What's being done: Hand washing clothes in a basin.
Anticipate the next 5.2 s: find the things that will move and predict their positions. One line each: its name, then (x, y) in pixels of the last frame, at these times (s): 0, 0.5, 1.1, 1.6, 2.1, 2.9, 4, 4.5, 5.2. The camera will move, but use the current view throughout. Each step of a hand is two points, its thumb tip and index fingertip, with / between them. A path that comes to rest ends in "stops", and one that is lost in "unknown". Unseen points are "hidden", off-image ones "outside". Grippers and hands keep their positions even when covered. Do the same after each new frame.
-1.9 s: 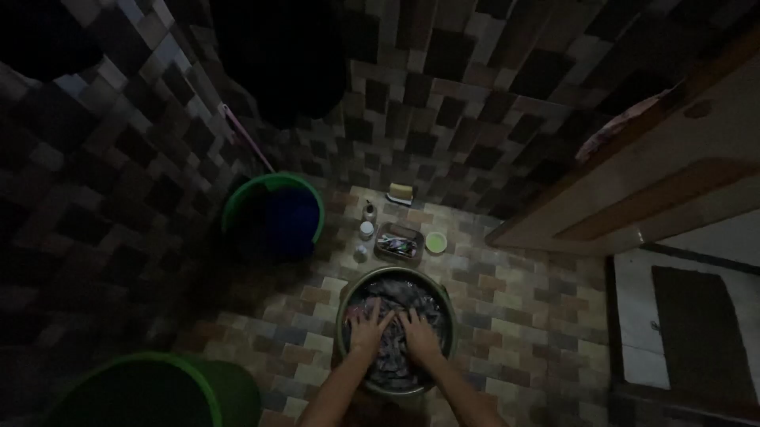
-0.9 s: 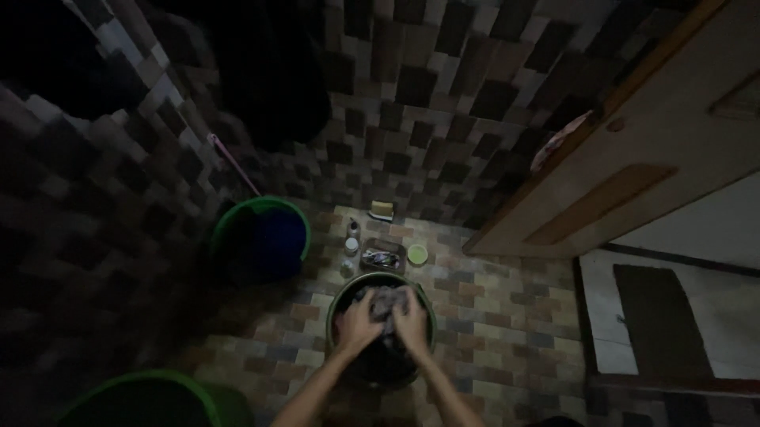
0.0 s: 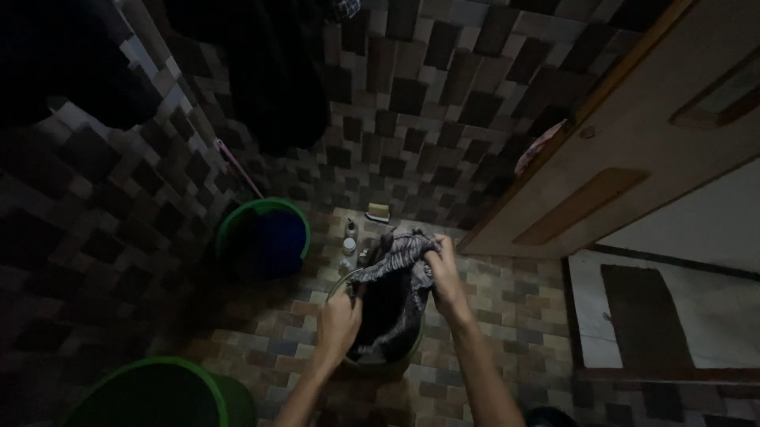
gray patterned garment: (392, 285) (378, 314) (376, 330) (376, 330) (376, 300) (421, 237) (376, 328) (375, 321) (393, 261)
left hand: (357, 297)/(351, 301) (362, 324)/(353, 308) (363, 348)/(368, 326) (361, 329)/(366, 312) (343, 283)/(329, 261) (397, 221)/(404, 180) (372, 332)/(362, 295) (376, 327)/(359, 290) (400, 324)/(368, 274)
right hand: (427, 249)/(424, 243) (387, 315)/(389, 292) (389, 343)/(392, 310) (395, 318)/(397, 300) (417, 272)/(425, 253) (432, 268)/(453, 175) (375, 332)/(370, 296) (377, 324)/(375, 293) (405, 245)/(411, 224)

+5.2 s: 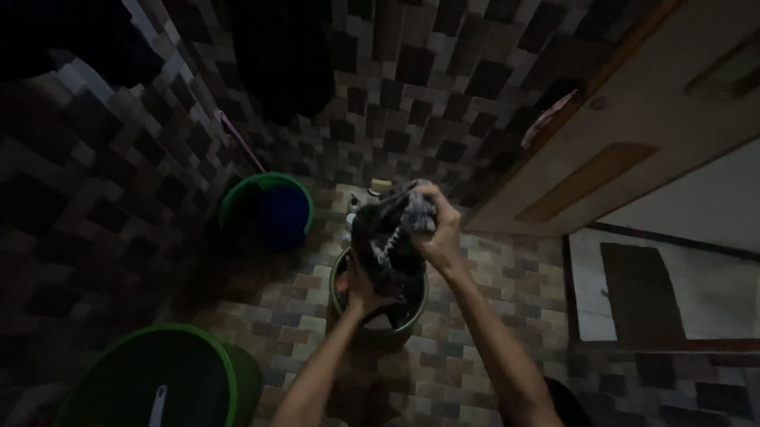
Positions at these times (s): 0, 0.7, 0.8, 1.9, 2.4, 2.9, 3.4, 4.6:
gray patterned garment: (392, 235) (408, 237) (396, 246) (401, 269) (371, 262) (360, 257) (359, 272) (357, 269)
left hand: (398, 301)/(366, 250) (343, 220)/(350, 212) (361, 220)/(360, 220) (374, 222)/(391, 228) (395, 277)/(371, 259) (372, 258)/(371, 277) (359, 240)/(388, 250) (350, 256)/(360, 261)
right hand: (405, 216)/(412, 194) (449, 246)/(470, 225) (417, 257)/(434, 234) (415, 286)/(411, 276) (407, 250)/(421, 232) (382, 251)/(398, 244) (371, 276)/(372, 255) (366, 272)/(369, 269)

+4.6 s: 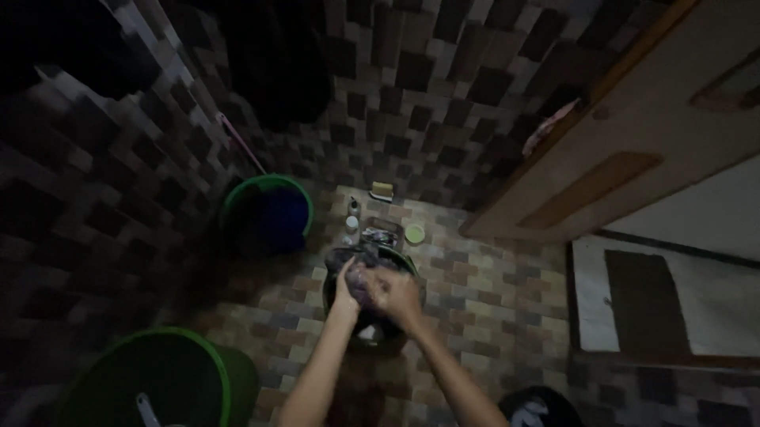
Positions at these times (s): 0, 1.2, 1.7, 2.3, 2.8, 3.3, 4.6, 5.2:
gray patterned garment: (357, 273) (442, 257) (485, 270) (453, 320) (436, 325) stops
long black garment: hidden hidden (386, 295) (386, 295) (373, 282) (379, 273) (381, 287) (369, 277)
left hand: (352, 257)/(362, 262) (380, 240)/(441, 260) (369, 271)/(364, 285) (348, 300)/(342, 295) (346, 301)/(346, 283) (349, 302)/(352, 284) (348, 256)/(356, 242) (337, 251)/(348, 227)
right hand: (366, 277)/(369, 273) (468, 213)/(487, 191) (497, 239)/(521, 230) (476, 283)/(476, 283) (382, 287)/(373, 257) (393, 256)/(401, 242) (424, 256)/(419, 258) (399, 272)/(412, 250)

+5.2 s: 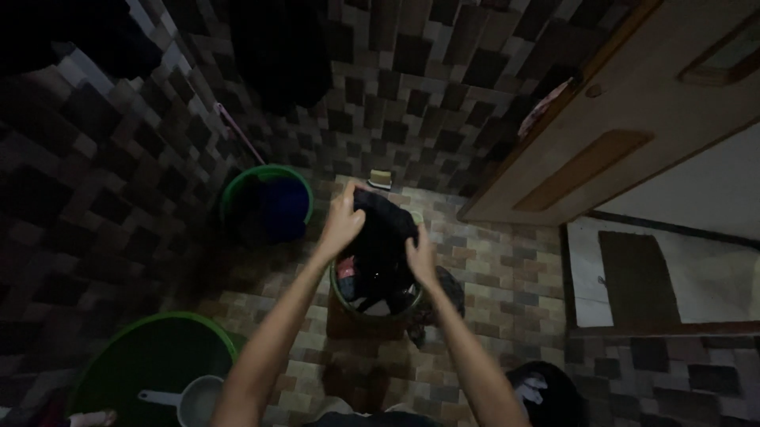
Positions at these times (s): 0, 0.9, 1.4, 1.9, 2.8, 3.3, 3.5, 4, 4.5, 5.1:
long black garment: (382, 237) (389, 249) (391, 269) (461, 219) (474, 265) (441, 295) stops
left hand: (355, 210)/(363, 189) (365, 225)/(356, 209) (397, 259)/(392, 230) (376, 249)/(365, 242) (361, 288)/(362, 275) (362, 287)/(353, 277) (362, 287)/(354, 279) (368, 271)/(362, 254) (359, 295)/(369, 270) (373, 293)/(368, 280)
right hand: (408, 237)/(419, 217) (411, 239)/(417, 204) (391, 283)/(397, 236) (526, 197)/(513, 189) (514, 234)/(531, 224) (477, 267)/(482, 258) (451, 270)/(450, 267) (371, 320)/(370, 289) (363, 316)/(366, 285) (381, 290)/(388, 279)

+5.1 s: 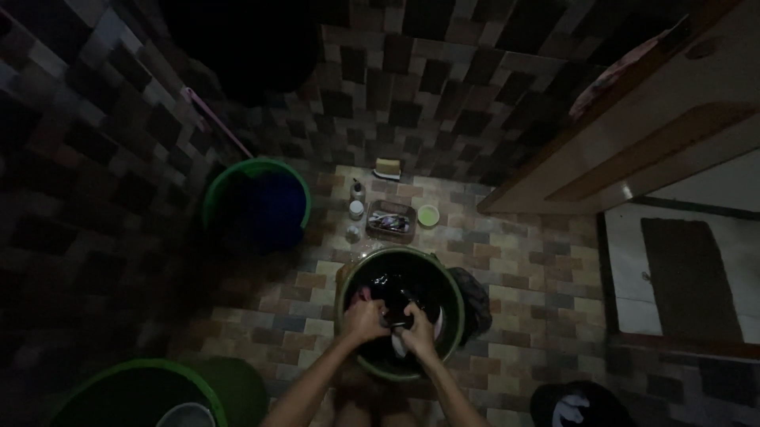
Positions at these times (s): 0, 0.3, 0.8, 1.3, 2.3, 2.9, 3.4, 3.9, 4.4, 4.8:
black garment: (397, 316) (395, 319) (399, 310) (391, 320) (382, 332) (384, 314) (393, 322) (400, 336) (411, 317) (400, 303)
left hand: (388, 332)/(382, 314) (384, 332)/(374, 312) (394, 321)/(378, 304) (376, 335)/(363, 300) (385, 328)/(355, 299) (379, 308)/(375, 292) (377, 328)/(363, 294) (374, 332)/(368, 302) (377, 287)/(372, 259) (386, 331)/(369, 288)
right hand: (397, 325)/(405, 312) (392, 327)/(405, 320) (403, 314)/(420, 301) (391, 302)/(403, 276) (374, 295)/(384, 275) (383, 301)/(385, 280) (399, 302)/(407, 293) (375, 320)/(381, 293) (379, 311)/(378, 295) (378, 278)/(388, 259)

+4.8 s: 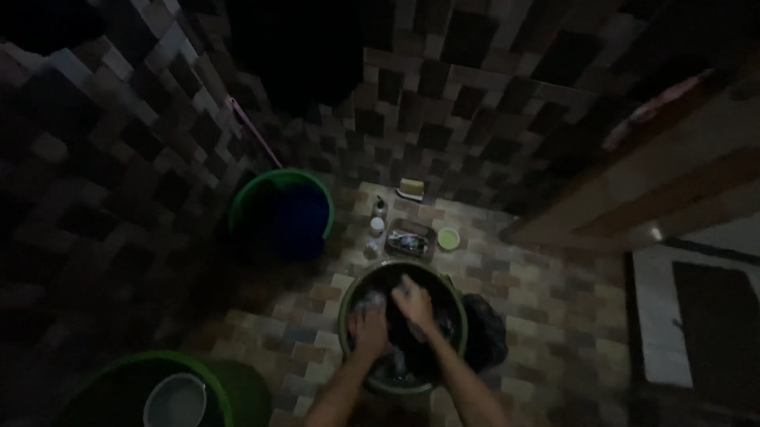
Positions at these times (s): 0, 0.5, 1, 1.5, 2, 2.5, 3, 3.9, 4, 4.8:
black garment: (411, 320) (416, 275) (421, 282) (493, 333) (459, 341) stops
dark blue-gray garment: hidden hidden hidden (364, 340) (361, 339) (368, 340) (385, 322) (375, 343) (375, 338) (372, 318)
left hand: (396, 346)/(382, 300) (401, 348)/(378, 305) (392, 312)/(384, 311) (363, 329)/(374, 308) (349, 339)/(347, 332) (368, 335)/(368, 316) (369, 315)/(369, 297) (358, 321)/(357, 309) (375, 326)/(363, 316) (346, 295)/(342, 281)
right hand: (392, 289)/(403, 272) (435, 256)/(456, 228) (470, 284)/(472, 260) (545, 314)/(554, 305) (485, 345)/(484, 334) (428, 338)/(425, 324) (394, 330)/(395, 308) (375, 323)/(385, 316) (376, 322)/(383, 326) (401, 319)/(404, 297)

